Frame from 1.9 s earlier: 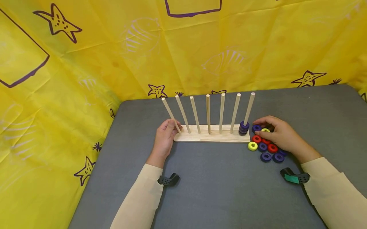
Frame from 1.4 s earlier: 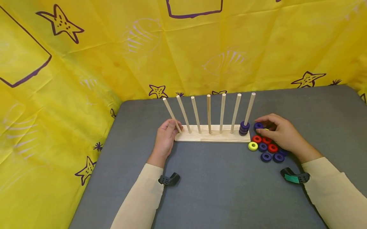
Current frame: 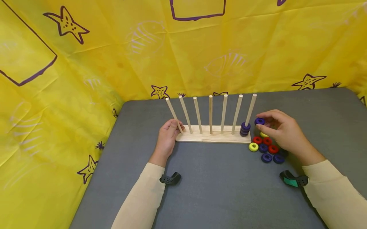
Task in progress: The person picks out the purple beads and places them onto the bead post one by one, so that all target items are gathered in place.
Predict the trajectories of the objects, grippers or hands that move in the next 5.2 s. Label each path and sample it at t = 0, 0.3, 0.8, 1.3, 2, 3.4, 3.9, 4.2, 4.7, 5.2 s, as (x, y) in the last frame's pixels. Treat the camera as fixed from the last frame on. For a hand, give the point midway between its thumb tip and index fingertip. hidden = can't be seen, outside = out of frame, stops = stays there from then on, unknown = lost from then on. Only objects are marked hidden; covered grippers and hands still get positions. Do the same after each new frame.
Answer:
purple ring bead: (260, 122) (259, 121) (260, 119) (262, 116) (264, 113) (256, 95) (254, 98) (247, 123) stops
right hand: (257, 123) (257, 123) (258, 121) (260, 120) (263, 116) (254, 97) (253, 100) (254, 101) (257, 100) (276, 92)

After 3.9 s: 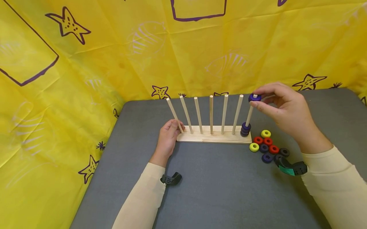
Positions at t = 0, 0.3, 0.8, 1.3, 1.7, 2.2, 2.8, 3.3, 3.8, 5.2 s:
purple ring bead: (255, 98) (247, 123) stops
right hand: (254, 100) (254, 101) (258, 100) (277, 92) (286, 100) (291, 117) (290, 129) (283, 140) (283, 148) (285, 146)

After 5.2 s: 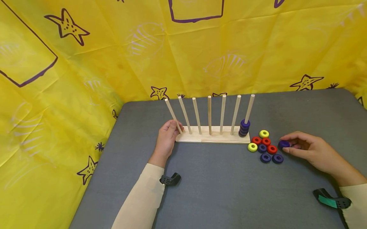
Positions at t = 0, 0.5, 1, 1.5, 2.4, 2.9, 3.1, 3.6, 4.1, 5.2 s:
purple ring bead: (283, 145) (285, 143) (287, 141) (288, 137) (279, 129) (275, 122) (274, 117) (268, 105) (261, 99) (253, 97)
right hand: (283, 145) (284, 143) (285, 141) (287, 139) (277, 132) (274, 125) (271, 121) (267, 109) (261, 104) (252, 100)

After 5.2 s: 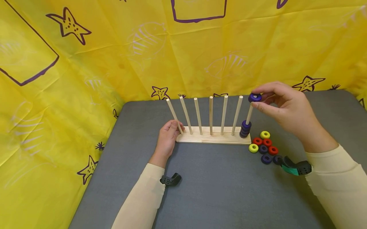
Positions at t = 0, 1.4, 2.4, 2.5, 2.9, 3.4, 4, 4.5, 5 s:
purple ring bead: (255, 98) (247, 121) stops
purple ring bead: (278, 160) (278, 160) (278, 160) (278, 160) (278, 160) (278, 160) (279, 160) (282, 153) (282, 150)
right hand: (254, 100) (262, 103) (284, 114) (284, 117) (284, 128) (282, 142) (275, 152) (277, 152) (281, 151)

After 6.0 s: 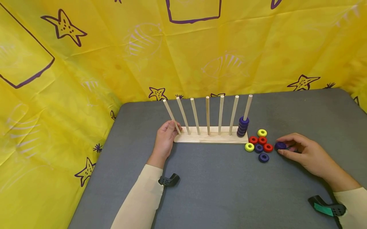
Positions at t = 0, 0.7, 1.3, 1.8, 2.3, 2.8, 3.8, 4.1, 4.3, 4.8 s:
purple ring bead: (280, 146) (282, 146) (282, 145) (282, 141) (275, 136) (274, 130) (271, 114) (268, 108) (266, 104) (259, 97)
right hand: (278, 147) (280, 148) (279, 146) (280, 143) (273, 139) (271, 134) (269, 117) (267, 111) (265, 107) (258, 100)

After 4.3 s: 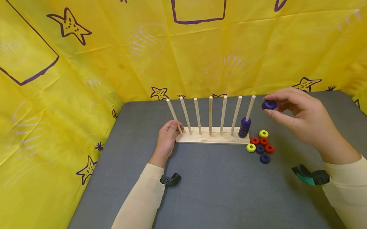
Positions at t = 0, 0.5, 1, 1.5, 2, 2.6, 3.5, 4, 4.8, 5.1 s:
purple ring bead: (269, 105) (262, 98) (255, 96) (253, 97) (247, 116) stops
right hand: (267, 108) (261, 101) (253, 99) (252, 100) (250, 102) (252, 102) (263, 108) (268, 116) (273, 134) (276, 140)

